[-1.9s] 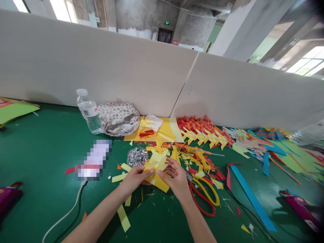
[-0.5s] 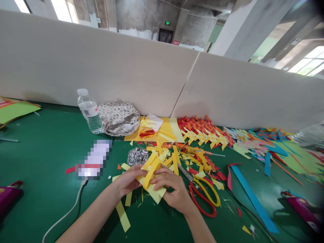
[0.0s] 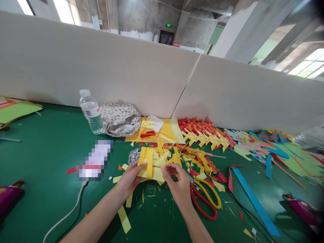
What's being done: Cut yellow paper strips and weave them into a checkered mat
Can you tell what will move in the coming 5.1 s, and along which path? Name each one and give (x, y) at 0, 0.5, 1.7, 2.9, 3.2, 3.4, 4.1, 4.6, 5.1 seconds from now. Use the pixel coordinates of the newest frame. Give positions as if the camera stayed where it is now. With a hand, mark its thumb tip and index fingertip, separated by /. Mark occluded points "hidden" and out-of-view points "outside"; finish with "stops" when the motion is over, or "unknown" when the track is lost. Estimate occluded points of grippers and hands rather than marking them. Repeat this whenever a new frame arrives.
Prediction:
yellow woven paper mat: (152, 166) (154, 166) (153, 173) (152, 173) (154, 171) (152, 169) (158, 173) (159, 172) (160, 175)
left hand: (148, 164)/(148, 158) (151, 168)/(150, 159) (153, 175)/(154, 162) (156, 173)/(154, 162) (152, 168)/(152, 160) (150, 166)/(149, 157) (157, 178)/(157, 163) (154, 168)/(159, 167) (158, 173)/(162, 171)
right hand: (164, 170)/(165, 168) (161, 172)/(162, 174) (154, 180)/(159, 170) (164, 176)/(159, 167) (169, 173)/(166, 167) (165, 179)/(166, 162) (163, 170)/(171, 157) (165, 169)/(171, 162) (167, 169)/(171, 161)

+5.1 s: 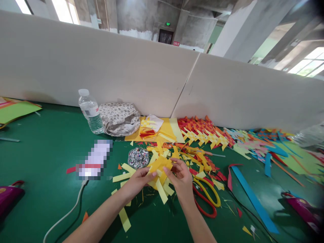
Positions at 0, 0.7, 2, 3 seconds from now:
yellow woven paper mat: (159, 173) (159, 176) (159, 175) (161, 183)
right hand: (166, 168)/(170, 160) (163, 170)/(167, 163) (161, 171)/(164, 163) (159, 175)/(164, 161)

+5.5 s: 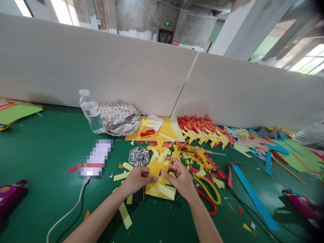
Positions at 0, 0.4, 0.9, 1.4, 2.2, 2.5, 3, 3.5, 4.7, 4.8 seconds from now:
yellow woven paper mat: (160, 182) (158, 183) (158, 182) (157, 180) (154, 161) (153, 161) (154, 161) (156, 164) (155, 173) (156, 174)
right hand: (165, 173)/(165, 158) (160, 174)/(161, 163) (161, 175)/(162, 163) (160, 171)/(163, 161) (164, 166)/(171, 157) (163, 167)/(170, 157) (162, 168)/(170, 158) (163, 170)/(171, 156) (167, 165)/(174, 153) (166, 165)/(174, 153)

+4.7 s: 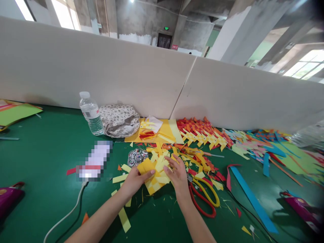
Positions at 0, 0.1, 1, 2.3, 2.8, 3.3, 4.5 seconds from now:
yellow woven paper mat: (154, 175) (155, 176) (154, 176) (154, 175) (151, 166) (153, 171) (160, 163)
left hand: (155, 170)/(156, 167) (156, 171)/(157, 167) (155, 168)/(154, 166) (156, 175)/(153, 167) (151, 166)/(147, 161) (155, 171)/(149, 164) (155, 179)/(152, 160)
right hand: (166, 166)/(173, 155) (165, 167)/(173, 155) (165, 167)/(171, 156) (164, 169)/(172, 157) (159, 170)/(165, 159) (164, 168)/(172, 157) (165, 167)/(175, 156)

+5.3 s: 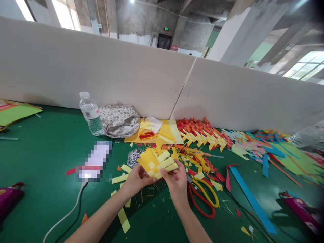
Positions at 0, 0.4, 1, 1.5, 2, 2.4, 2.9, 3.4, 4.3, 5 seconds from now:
yellow woven paper mat: (156, 163) (157, 163) (156, 179) (156, 180) (154, 179) (158, 172) (153, 170) (150, 168) stops
left hand: (158, 179)/(154, 164) (158, 178)/(157, 169) (155, 171)/(154, 171) (155, 171)/(155, 171) (153, 169)/(152, 169) (157, 176)/(157, 168) (154, 168)/(153, 165) (154, 170)/(151, 163) (154, 169)/(151, 164) (152, 169)/(148, 163)
right hand: (164, 168)/(173, 158) (163, 169)/(173, 156) (160, 171)/(167, 157) (159, 172)/(167, 157) (159, 172)/(167, 157) (164, 167)/(173, 158) (163, 169)/(171, 157) (161, 169)/(170, 157) (158, 172)/(167, 158) (156, 173)/(165, 160)

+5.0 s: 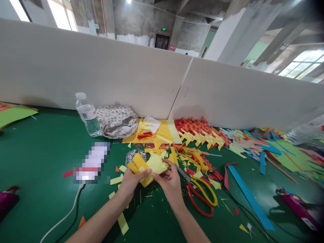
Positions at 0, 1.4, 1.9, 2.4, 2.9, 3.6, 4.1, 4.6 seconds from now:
yellow woven paper mat: (147, 168) (152, 168) (150, 171) (152, 176) stops
left hand: (150, 170)/(146, 164) (154, 175)/(151, 162) (151, 168)/(152, 164) (153, 171)/(155, 167) (153, 170)/(154, 167) (153, 171)/(152, 168) (154, 172)/(153, 167) (154, 174)/(154, 168)
right hand: (154, 174)/(163, 160) (157, 172)/(166, 158) (157, 173)/(165, 158) (159, 170)/(167, 157) (157, 172)/(166, 158) (160, 169)/(170, 157) (158, 171)/(167, 158) (158, 170)/(165, 158)

